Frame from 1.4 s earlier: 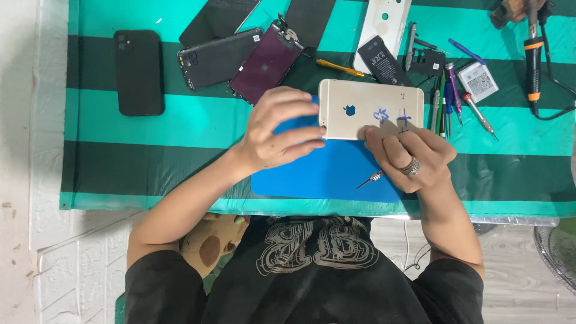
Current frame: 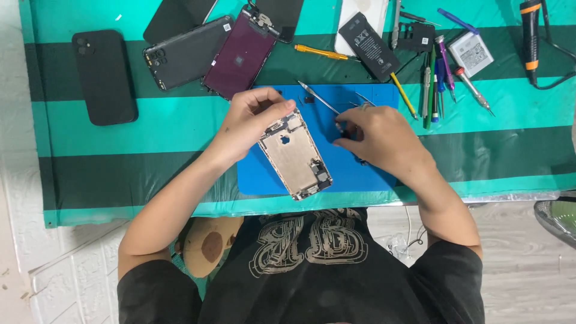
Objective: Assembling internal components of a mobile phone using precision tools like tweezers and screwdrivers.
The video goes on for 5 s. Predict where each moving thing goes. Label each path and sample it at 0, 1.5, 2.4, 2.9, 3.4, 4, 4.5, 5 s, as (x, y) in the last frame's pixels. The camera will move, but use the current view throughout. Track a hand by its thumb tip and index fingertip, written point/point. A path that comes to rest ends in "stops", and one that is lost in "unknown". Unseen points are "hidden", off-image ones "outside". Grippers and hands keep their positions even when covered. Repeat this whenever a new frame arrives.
gold phone rear housing: (294, 155) (301, 158) (293, 166) (293, 168) (296, 164) (302, 157) stops
metal tweezers: (365, 100) (384, 101) (320, 124) (321, 125) (323, 128) (315, 126) stops
left hand: (299, 103)/(296, 112) (271, 89)/(297, 110) (276, 91)/(314, 123) (279, 95)/(311, 125) (269, 88)/(308, 118) (263, 97)/(303, 115) (259, 94)/(303, 114) (260, 99)/(305, 120)
right hand: (343, 140)/(338, 121) (391, 109)/(388, 98) (337, 117)/(323, 119) (331, 117)/(328, 120) (331, 126)/(329, 125) (333, 128)/(324, 126) (332, 124)/(322, 124) (326, 128)/(320, 125)

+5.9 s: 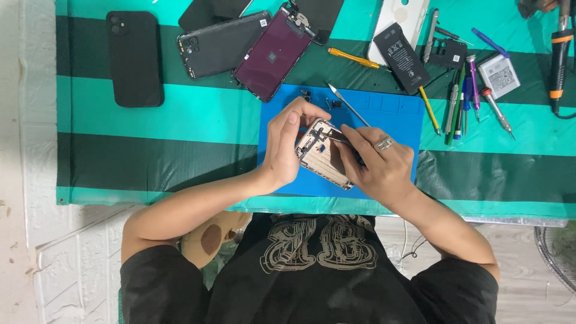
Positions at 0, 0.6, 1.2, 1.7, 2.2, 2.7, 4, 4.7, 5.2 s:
gold phone rear housing: (328, 155) (329, 156) (330, 153) (329, 152) (330, 150) (333, 152) (327, 116) (343, 133) (320, 104)
metal tweezers: (341, 138) (342, 135) (332, 137) (343, 136) (339, 138) (344, 137) (375, 142) (364, 146) (379, 135)
left hand: (290, 113)/(328, 120) (288, 109)/(326, 121) (288, 112)/(326, 120) (288, 113)/(327, 119) (296, 126)/(326, 124) (294, 123)/(326, 124) (281, 116)/(303, 100) (304, 204)/(332, 164) (267, 96)/(281, 82)
right hand: (341, 141)/(341, 130) (343, 138)/(343, 129) (343, 139)/(338, 135) (348, 139)/(344, 128) (341, 141)/(340, 132) (347, 138)/(346, 132) (374, 137)/(369, 134) (365, 147)/(364, 136) (383, 146)/(371, 121)

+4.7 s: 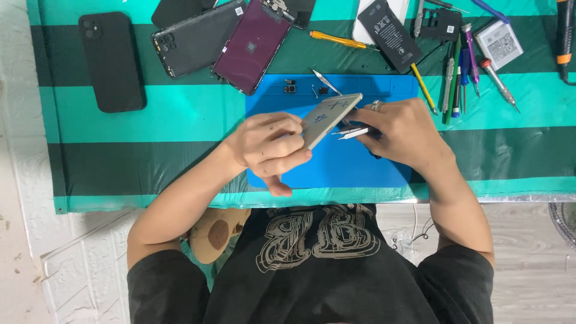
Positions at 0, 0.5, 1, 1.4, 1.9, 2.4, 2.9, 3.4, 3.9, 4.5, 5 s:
gold phone rear housing: (326, 121) (294, 93) (320, 139) (311, 140) (312, 137) (319, 131) (296, 143) (303, 161) (298, 161) stops
metal tweezers: (354, 132) (363, 120) (329, 125) (319, 128) (320, 124) (360, 119) (376, 121) (359, 127) (347, 141) stops
small black and silver phone component: hidden hidden hidden hidden hidden (353, 114) (365, 98) (346, 107) (332, 123) (331, 131) (327, 128)
left hand: (289, 198)/(315, 155) (234, 90)/(252, 74) (282, 122)/(309, 115) (283, 128)/(307, 118) (289, 117)/(312, 112) (284, 101)/(300, 97) (297, 98)/(311, 95) (308, 120)/(308, 119) (320, 125)/(330, 112) (322, 138)/(327, 131) (319, 136)/(320, 134)
right hand: (356, 133)/(353, 121) (368, 132)/(355, 106) (341, 130)/(334, 113) (327, 131)/(322, 118) (331, 129)/(328, 117) (362, 116)/(352, 120) (377, 112)/(359, 119) (359, 118)/(342, 128) (346, 132)/(333, 145) (350, 142)/(338, 153) (351, 137)/(337, 147)

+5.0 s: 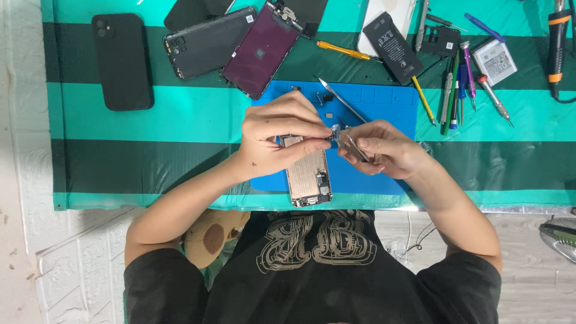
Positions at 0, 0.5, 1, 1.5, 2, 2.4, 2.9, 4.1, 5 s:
gold phone rear housing: (308, 167) (308, 167) (308, 167) (308, 167) (308, 167) (308, 167) (308, 167) (308, 167) (308, 147)
metal tweezers: (356, 148) (355, 143) (370, 109) (362, 103) (375, 103) (377, 100) (369, 94) stops
small black and silver phone component: (334, 133) (331, 119) (319, 89) (321, 94) (317, 95) (315, 96) (327, 116) (345, 125) (382, 100)
left hand: (328, 140)/(330, 138) (326, 124)/(332, 109) (313, 95)/(314, 77) (314, 101)/(321, 89) (313, 96)/(322, 83) (313, 93)/(319, 86) (327, 117)/(331, 109) (312, 103)/(322, 104) (301, 93)/(316, 107)
right hand: (356, 144)/(341, 153) (354, 134)/(343, 145) (377, 101)/(361, 110) (361, 106)/(360, 102) (370, 101)/(376, 95) (377, 102)/(382, 97) (353, 120)/(348, 110) (346, 124)/(344, 117) (381, 100)/(377, 94)

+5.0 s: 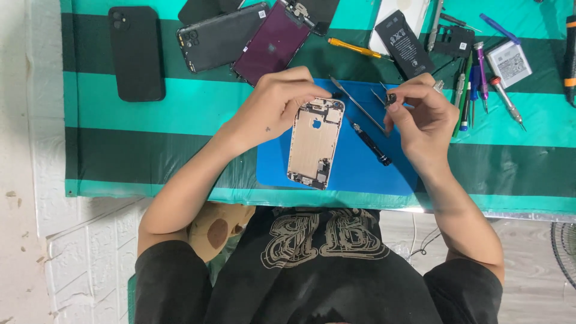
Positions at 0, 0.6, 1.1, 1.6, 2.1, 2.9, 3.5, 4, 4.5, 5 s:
gold phone rear housing: (315, 142) (274, 133) (272, 134) (321, 137) (323, 136) (308, 134) (315, 134) (325, 128) (324, 136) (324, 140)
black precision screwdriver: (370, 144) (370, 144) (370, 144) (370, 144) (370, 144) (370, 144) (370, 131) (411, 108) (395, 118) (389, 122)
small black and silver phone component: (392, 99) (392, 101) (384, 101) (388, 99) (383, 100) (368, 106) (357, 111) hidden hidden hidden
left hand: (311, 89)/(325, 104) (316, 108)/(326, 107) (310, 112)/(324, 107) (321, 92)/(336, 87) (323, 100)/(332, 87) (291, 86)/(314, 80) (320, 103)/(331, 85) (312, 94)/(343, 89) (312, 103)/(351, 91) (302, 110)/(358, 93)
right hand: (391, 99)/(387, 93) (392, 101)/(389, 94) (384, 100)/(382, 94) (386, 99)/(386, 93) (382, 101)/(383, 93) (357, 119)/(357, 113) (364, 145)/(378, 139) (400, 120)/(395, 110) (372, 128)/(382, 124) (366, 134)/(370, 136)

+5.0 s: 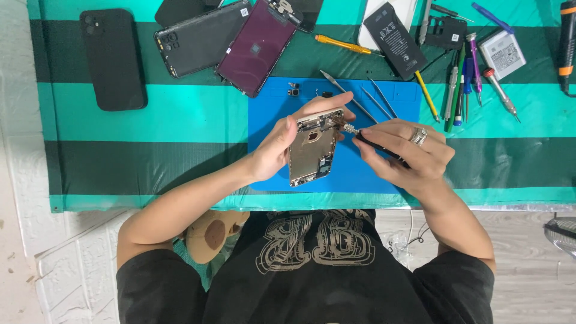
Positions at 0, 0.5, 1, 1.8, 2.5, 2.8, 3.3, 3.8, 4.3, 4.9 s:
gold phone rear housing: (314, 147) (315, 148) (315, 148) (319, 153) (319, 156) (320, 155) (319, 155) (322, 158) (321, 154) (297, 159)
black precision screwdriver: (378, 146) (380, 148) (378, 149) (390, 146) (390, 141) (396, 144) (396, 138) (404, 144) (406, 130) (425, 106)
left hand: (289, 117)/(348, 94) (289, 117)/(348, 91) (289, 122)/(347, 92) (300, 129)/(338, 91) (303, 126)/(343, 85) (307, 127)/(343, 85) (305, 125)/(345, 84) (306, 127)/(344, 84) (302, 123)/(344, 88) (304, 101)/(329, 114)
right hand: (358, 137)/(362, 140) (357, 137)/(361, 140) (357, 137)/(362, 140) (361, 131)/(361, 133) (358, 138)/(378, 97) (367, 134)/(391, 90) (376, 122)/(390, 88) (374, 128)/(394, 85) (387, 114)/(397, 84) (410, 91)/(423, 67)

